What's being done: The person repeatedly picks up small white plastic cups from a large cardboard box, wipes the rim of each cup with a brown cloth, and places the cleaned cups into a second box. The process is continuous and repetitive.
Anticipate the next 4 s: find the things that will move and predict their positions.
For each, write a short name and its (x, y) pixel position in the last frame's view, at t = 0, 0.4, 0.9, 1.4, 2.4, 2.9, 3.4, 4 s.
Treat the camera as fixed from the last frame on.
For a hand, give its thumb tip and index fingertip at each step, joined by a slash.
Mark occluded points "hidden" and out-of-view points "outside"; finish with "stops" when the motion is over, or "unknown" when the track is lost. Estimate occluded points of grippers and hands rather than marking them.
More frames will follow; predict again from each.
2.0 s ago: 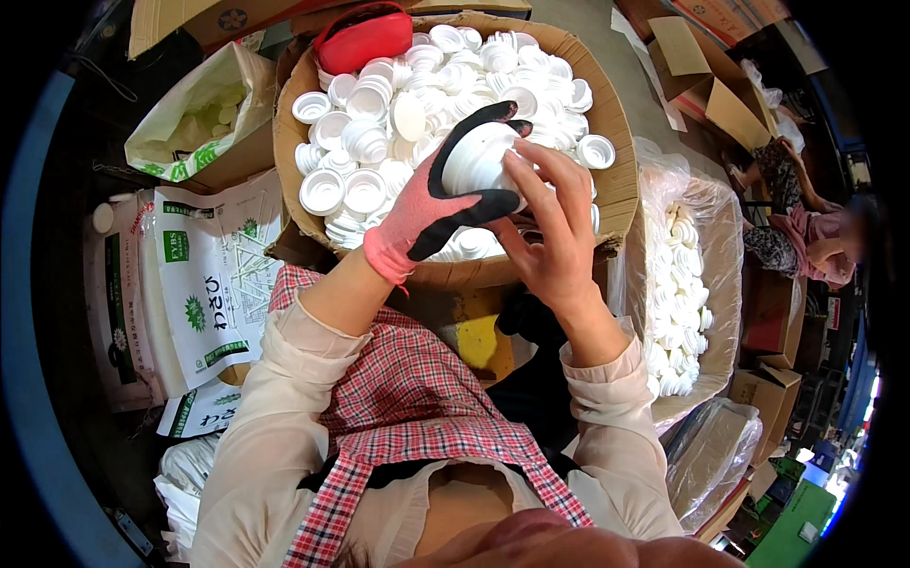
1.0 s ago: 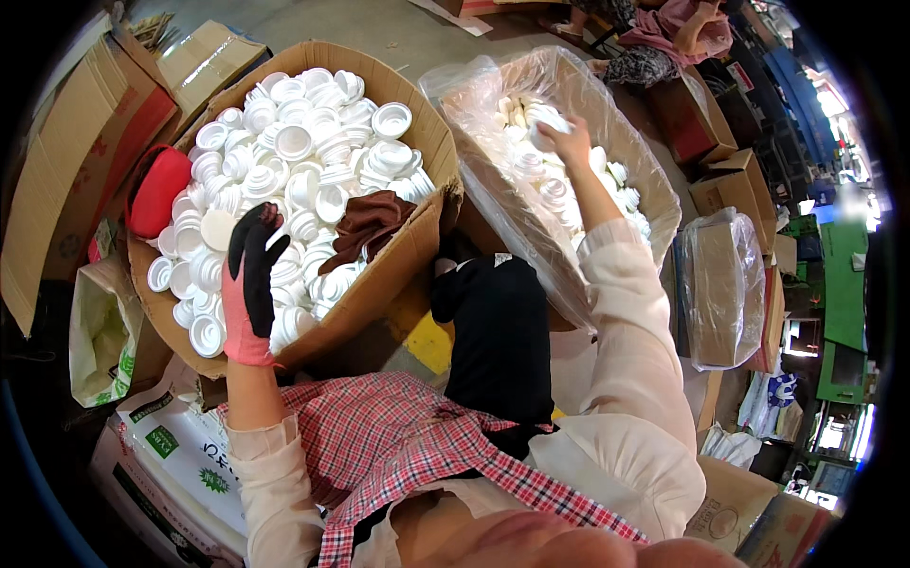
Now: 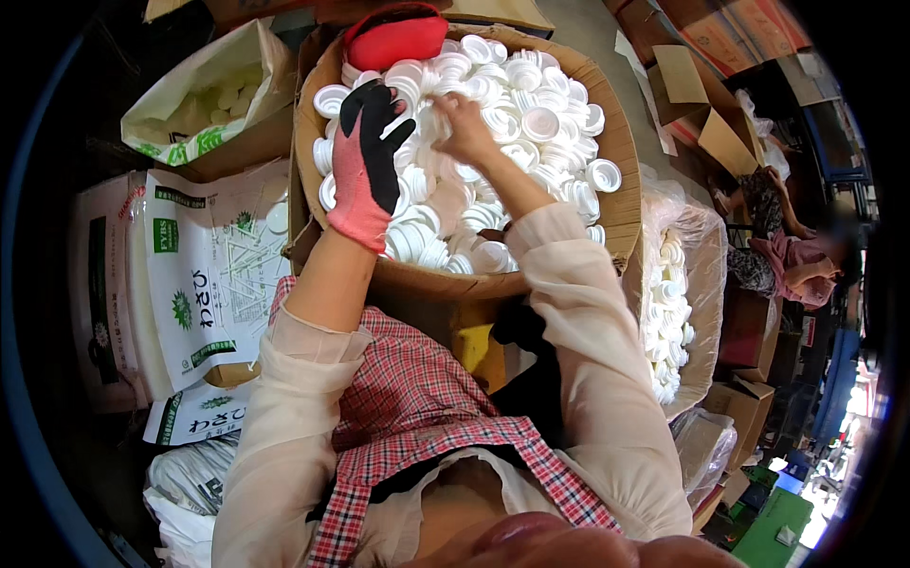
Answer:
cream shallow plastic cup: (419, 122) (412, 121) (457, 138) (485, 137) (466, 130) (501, 163) (505, 162) (524, 176)
white stepped plastic cup: hidden hidden (530, 155) (586, 179) (572, 204) (572, 192) (608, 192) (548, 193)
left hand: (372, 104)/(379, 88) (403, 122)/(408, 96) (492, 185)/(471, 104) (494, 131)/(532, 106) (460, 116)/(500, 95) (543, 185)/(540, 127) (482, 122)/(552, 129) (518, 148)/(548, 138)
right hand: (428, 144)/(432, 90) (480, 142)/(480, 120) (519, 184)/(546, 151) (596, 218)/(605, 155) (575, 240)/(582, 168) (555, 239)/(579, 166) (572, 224)/(621, 164) (537, 228)/(571, 172)

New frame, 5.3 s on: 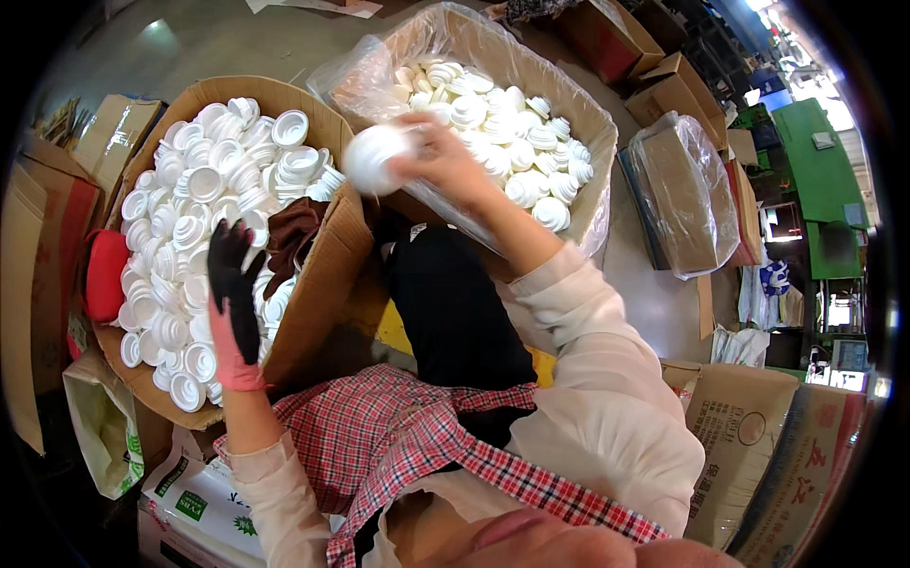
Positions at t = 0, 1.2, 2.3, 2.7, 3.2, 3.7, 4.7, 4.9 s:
cream shallow plastic cup: (375, 160) (482, 147) (468, 144) (459, 183) hidden hidden hidden hidden
white stepped plastic cup: (382, 158) (482, 146) (468, 143) (459, 182) hidden hidden hidden hidden
left hand: (229, 277)/(229, 227) (244, 258)/(246, 244) (319, 278)/(303, 242) (314, 279)/(298, 243) (318, 278)/(304, 241) (316, 281)/(297, 244) (334, 280)/(310, 243) (338, 275)/(310, 242)
right hand: (396, 172)/(400, 136) (479, 154)/(489, 133) (467, 146)/(470, 126) (466, 202)/(465, 186) (484, 132)/(501, 118) (456, 171)/(458, 144) (460, 113)/(470, 91) (421, 152)/(420, 133)

